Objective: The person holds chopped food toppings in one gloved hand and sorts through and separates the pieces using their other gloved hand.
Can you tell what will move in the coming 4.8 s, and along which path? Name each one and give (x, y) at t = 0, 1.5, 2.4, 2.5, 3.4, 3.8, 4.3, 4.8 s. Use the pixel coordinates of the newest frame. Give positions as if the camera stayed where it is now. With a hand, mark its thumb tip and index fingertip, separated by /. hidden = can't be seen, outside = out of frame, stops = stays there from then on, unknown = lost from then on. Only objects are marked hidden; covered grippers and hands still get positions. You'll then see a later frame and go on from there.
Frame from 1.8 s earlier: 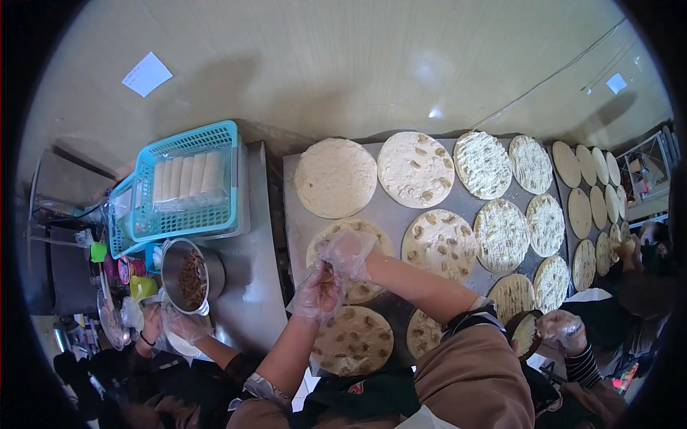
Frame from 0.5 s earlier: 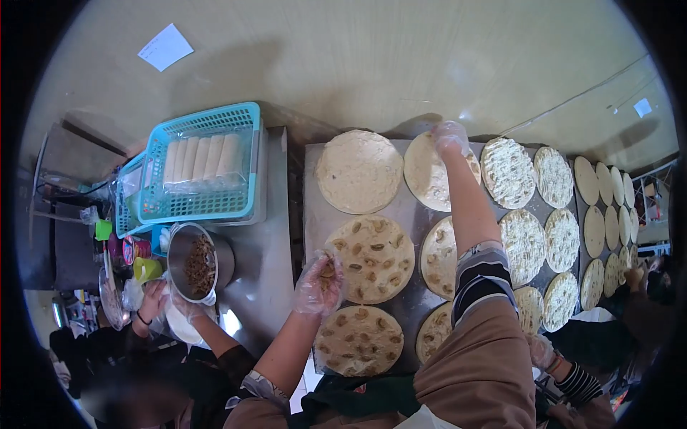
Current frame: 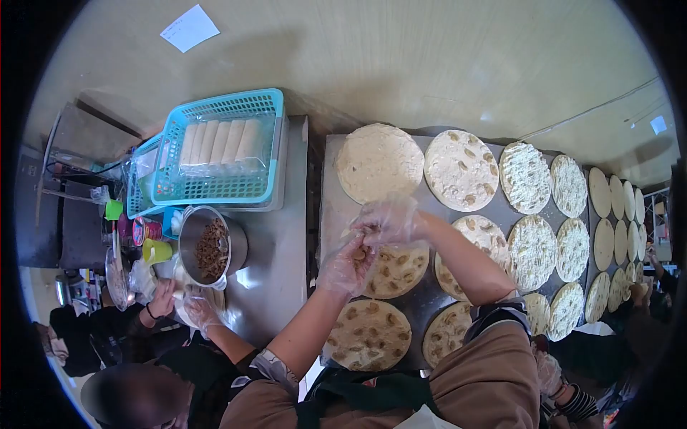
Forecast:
handful of sliced mushrooms: (360, 253) (337, 262) (339, 263) (340, 262) (325, 284) (341, 265) (348, 276) (347, 279)
left hand: (358, 234)/(364, 230) (308, 236)/(343, 224) (314, 240)/(343, 230) (311, 239)/(345, 230) (289, 257)/(336, 240) (334, 258)/(350, 252) (335, 259)/(349, 252) (328, 258)/(344, 253)
right hand: (366, 238)/(354, 228) (346, 258)/(340, 245) (431, 156)/(439, 154) (413, 163)/(418, 156) (328, 289)/(325, 277) (345, 267)/(342, 258) (442, 176)/(444, 174) (466, 185)/(464, 173)

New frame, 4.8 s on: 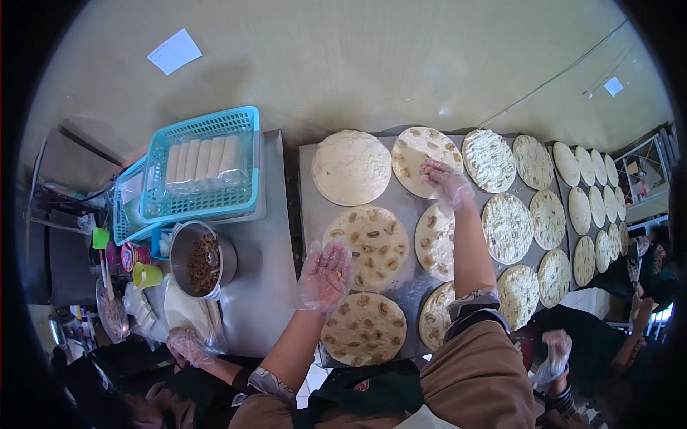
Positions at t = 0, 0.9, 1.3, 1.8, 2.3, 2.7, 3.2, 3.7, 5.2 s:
handful of sliced mushrooms: (335, 270) (342, 272) (352, 271) hidden hidden hidden hidden hidden hidden
left hand: (315, 253)/(329, 245) (313, 247)/(338, 244) (314, 242)/(351, 236) (323, 279)/(349, 272) (360, 342)/(382, 355) (462, 382)/(476, 384) (549, 353)/(551, 361) (566, 386)/(564, 393) (614, 320)/(615, 323)
right hand: (432, 172)/(429, 162) (442, 160)/(445, 159) (385, 203)/(385, 201) (337, 299)/(340, 281) (372, 400)/(372, 388) (456, 399)/(459, 382) (554, 365)/(554, 356) (558, 412)/(558, 409) (639, 322)/(639, 319)

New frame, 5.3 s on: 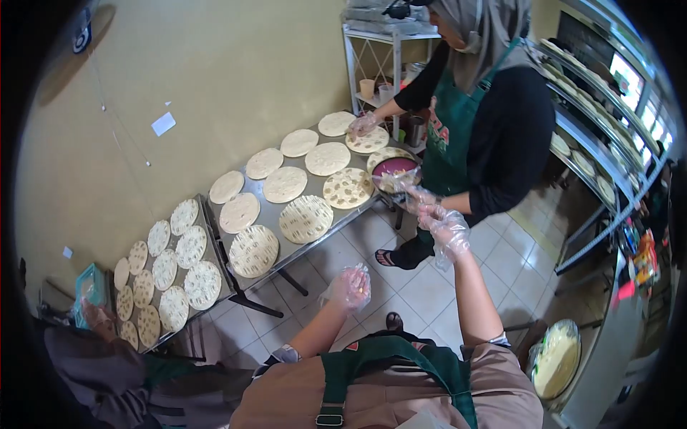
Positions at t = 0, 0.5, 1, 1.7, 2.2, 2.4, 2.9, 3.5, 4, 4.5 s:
handful of sliced mushrooms: hidden hidden hidden (393, 177) (396, 155) (391, 156) hidden hidden (216, 301) (233, 292)
left hand: (347, 268)/(353, 268) (360, 200)/(365, 206) (383, 178)/(390, 178) (375, 165)/(385, 168) (382, 145)/(391, 146) (378, 150)/(389, 147) (317, 194)/(323, 180) (237, 287)/(225, 276) (208, 291)/(213, 281) (221, 281)/(230, 279)
right hand: (421, 216)/(420, 211) (397, 171)/(394, 166) (400, 189)/(395, 178) (394, 174)/(392, 171) (394, 146)/(396, 146) (380, 155)/(383, 153) (322, 202)/(319, 195) (230, 301)/(220, 290) (207, 295)/(200, 291) (238, 263)/(233, 261)

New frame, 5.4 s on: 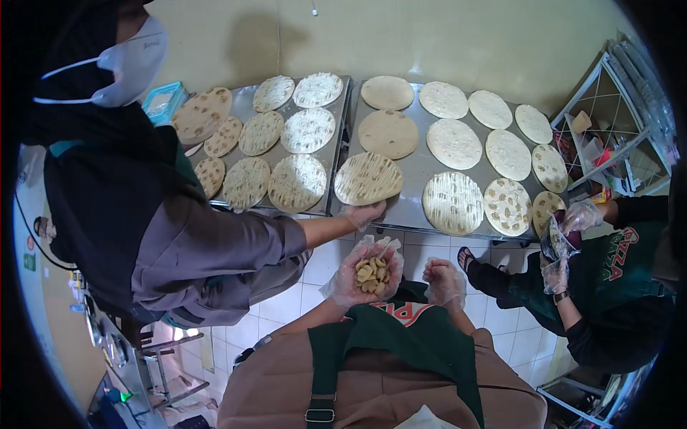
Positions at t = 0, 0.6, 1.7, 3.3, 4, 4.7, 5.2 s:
handful of sliced mushrooms: (371, 275) (368, 286) (353, 300) (359, 295) (368, 288) (352, 297) (336, 273)
left hand: (364, 246)/(380, 242) (374, 253)/(388, 254) (351, 264)/(372, 267) (382, 246)/(384, 245) (365, 255)/(391, 256) (347, 265)/(378, 262) (328, 245)/(349, 238)
right hand: (433, 268)/(434, 261) (382, 285)/(376, 267) (352, 303)/(339, 296) (362, 298)/(350, 284) (404, 271)/(397, 257) (366, 288)/(362, 277) (370, 238)/(363, 230)

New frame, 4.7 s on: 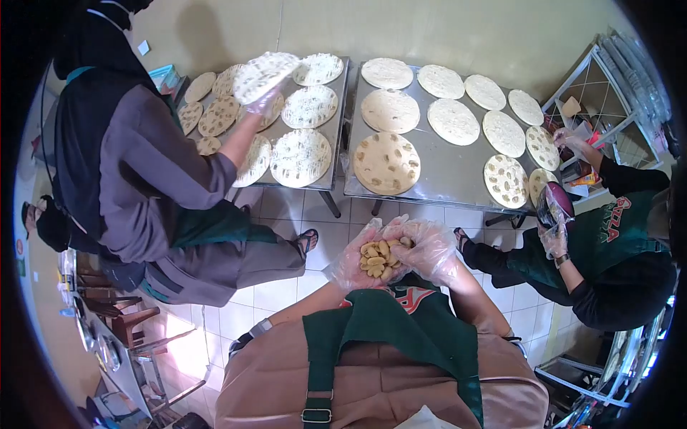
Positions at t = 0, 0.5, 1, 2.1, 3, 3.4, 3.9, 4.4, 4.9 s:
handful of sliced mushrooms: (379, 260) (360, 236) (347, 210) (335, 216) (320, 233) (320, 221) (324, 233) (329, 229) (321, 229)
left hand: (373, 225)/(403, 221) (350, 208)/(371, 200) (329, 192)/(343, 179) (313, 200)/(325, 186) (299, 218)/(309, 203) (298, 202)/(314, 183) (310, 203)/(333, 190) (312, 205)/(326, 194) (301, 211)/(313, 196)
right hand: (396, 246)/(391, 235) (396, 196)/(387, 190) (392, 150)/(391, 148) (370, 163)/(368, 160) (366, 170)/(368, 168) (340, 173)/(332, 172) (337, 224)/(326, 213) (378, 158)/(375, 155) (377, 154)/(379, 151)

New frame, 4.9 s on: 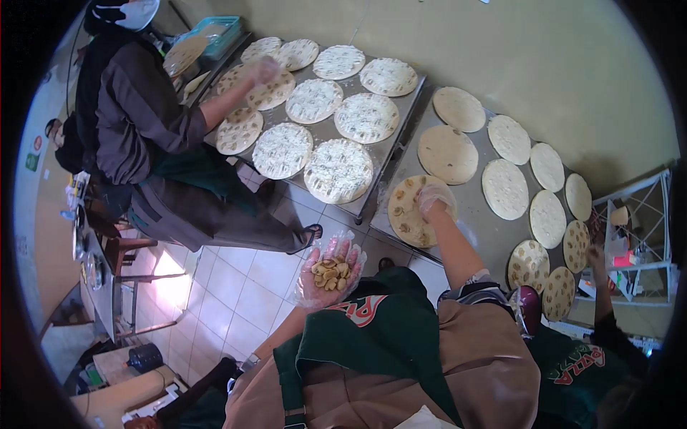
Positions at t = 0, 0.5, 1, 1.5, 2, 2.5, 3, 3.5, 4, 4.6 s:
handful of sliced mushrooms: (330, 275) (339, 279) (341, 304) (327, 321) (325, 326) (332, 326) (351, 326) (390, 293) (398, 265) (421, 257)
left hand: (316, 248)/(334, 238) (326, 250)/(348, 241) (334, 272)/(364, 270) (330, 293)/(360, 292) (325, 298)/(354, 298) (332, 300)/(360, 300) (355, 298)/(380, 296) (392, 264)/(415, 263) (393, 235)/(414, 231) (417, 228)/(437, 226)
right hand: (417, 196)/(420, 193) (423, 269)/(426, 264) (367, 317)/(364, 303) (347, 330)/(343, 319) (341, 339)/(336, 329) (346, 336)/(337, 325) (435, 321)/(432, 303) (482, 267)/(484, 262) (497, 242)/(496, 241) (501, 245)/(500, 242)

